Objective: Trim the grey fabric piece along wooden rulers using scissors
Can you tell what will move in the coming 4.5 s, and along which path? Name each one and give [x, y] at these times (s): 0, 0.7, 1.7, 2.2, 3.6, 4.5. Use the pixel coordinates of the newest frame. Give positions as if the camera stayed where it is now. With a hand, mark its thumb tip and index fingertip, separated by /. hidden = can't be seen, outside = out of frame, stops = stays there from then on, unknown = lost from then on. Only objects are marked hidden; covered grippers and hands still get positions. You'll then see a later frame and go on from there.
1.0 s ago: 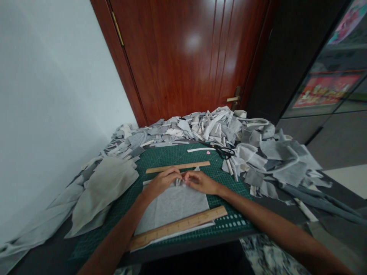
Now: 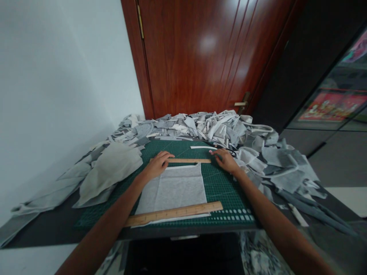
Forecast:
narrow wooden ruler: [181, 160] [177, 162] [181, 154] [174, 170] [178, 176] [178, 172]
left hand: [167, 162]/[175, 159] [163, 161]/[166, 158] [157, 148]/[160, 144] [153, 150]/[158, 153] [218, 209]/[223, 213] [184, 212]/[191, 212]
right hand: [216, 157]/[211, 156] [197, 162]/[194, 160] [203, 164]/[197, 159] [201, 170]/[192, 168] [192, 168]/[188, 173] [182, 173]/[180, 174]

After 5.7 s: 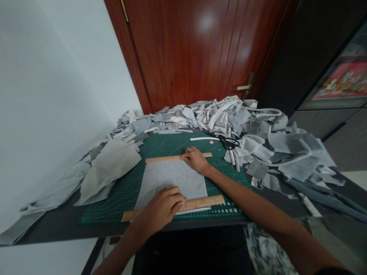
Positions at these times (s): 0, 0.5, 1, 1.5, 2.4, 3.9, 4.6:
pink tailor's chalk: [212, 142] [212, 142] [212, 142] [212, 142] [212, 142] [213, 140] [191, 153]
left hand: [182, 198]/[185, 204] [169, 158]/[172, 158] [169, 158]/[172, 159] [169, 160]/[173, 155] [169, 164]/[172, 163] [165, 166]/[176, 163] [167, 165]/[177, 163]
right hand: [182, 158]/[179, 158] [182, 158]/[179, 158] [184, 157]/[180, 157] [184, 160]/[183, 156] [183, 163]/[183, 161] [213, 140]/[214, 142] [191, 152]/[190, 154]

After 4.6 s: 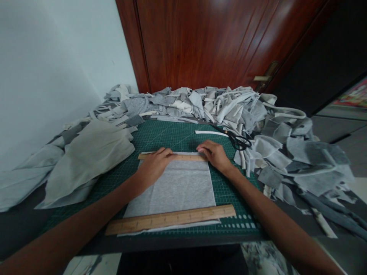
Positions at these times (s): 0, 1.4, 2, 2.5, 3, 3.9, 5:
pink tailor's chalk: [198, 150] [190, 151] [191, 152] [191, 152] [196, 152] [205, 152] [197, 152]
left hand: [166, 161]/[178, 159] [168, 161]/[179, 157] [174, 160]/[181, 155] stops
right hand: [199, 149]/[196, 151] [191, 153]/[188, 154] [192, 153]/[189, 153] [191, 152]/[188, 154] [196, 153]/[193, 154] [205, 153]/[202, 154] [199, 153]/[196, 154]

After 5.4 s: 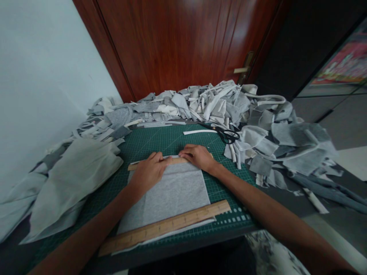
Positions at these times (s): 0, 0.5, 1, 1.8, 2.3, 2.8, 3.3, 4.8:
pink tailor's chalk: [180, 155] [191, 153] [195, 153] [184, 157] [179, 157] [178, 157] [177, 157] [186, 154]
left hand: [165, 165]/[170, 161] [165, 164]/[170, 160] [164, 165]/[169, 160] [162, 170]/[168, 165] [162, 169]/[168, 168] [161, 169]/[168, 165] [158, 169]/[167, 161] [159, 167]/[165, 165]
right hand: [181, 155]/[179, 156] [192, 154]/[190, 156] [196, 153]/[194, 155] [186, 156]/[185, 158] [180, 157]/[179, 159] [179, 157]/[178, 160] [179, 158]/[177, 160] [187, 154]/[185, 156]

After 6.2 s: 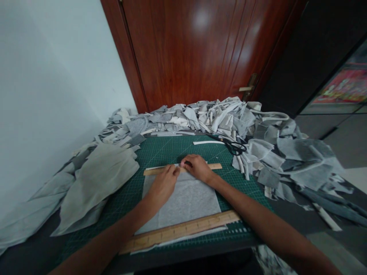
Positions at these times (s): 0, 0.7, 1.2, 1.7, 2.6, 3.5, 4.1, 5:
pink tailor's chalk: [181, 163] [164, 166] [164, 166] [183, 165] [162, 168] [166, 166] [180, 165] [146, 169]
left hand: [171, 177]/[180, 171] [182, 181]/[178, 176] [185, 183]/[177, 173] [185, 183]/[177, 174] [186, 183]/[177, 177] [183, 183]/[179, 175] [183, 183]/[178, 174] [183, 184]/[179, 180]
right hand: [183, 165]/[180, 166] [165, 167]/[165, 169] [168, 167]/[165, 169] [187, 165]/[184, 168] [165, 168]/[163, 170] [169, 167]/[167, 170] [182, 166]/[180, 168] [149, 169]/[147, 171]

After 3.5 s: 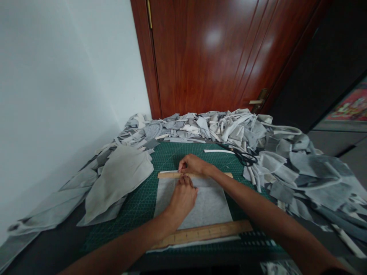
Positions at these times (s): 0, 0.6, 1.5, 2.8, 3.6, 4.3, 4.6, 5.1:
pink tailor's chalk: [179, 170] [192, 170] [161, 171] [212, 167] [237, 157] stops
left hand: [195, 188]/[191, 180] [195, 188]/[190, 179] [195, 189]/[191, 185] [194, 188]/[189, 180] [189, 181]/[190, 172] [176, 165]/[180, 168] [178, 166]/[182, 168] [179, 167]/[185, 169]
right hand: [182, 171]/[180, 174] [194, 171]/[192, 173] [163, 172]/[161, 173] [213, 166]/[211, 168] [208, 169]/[206, 168] stops

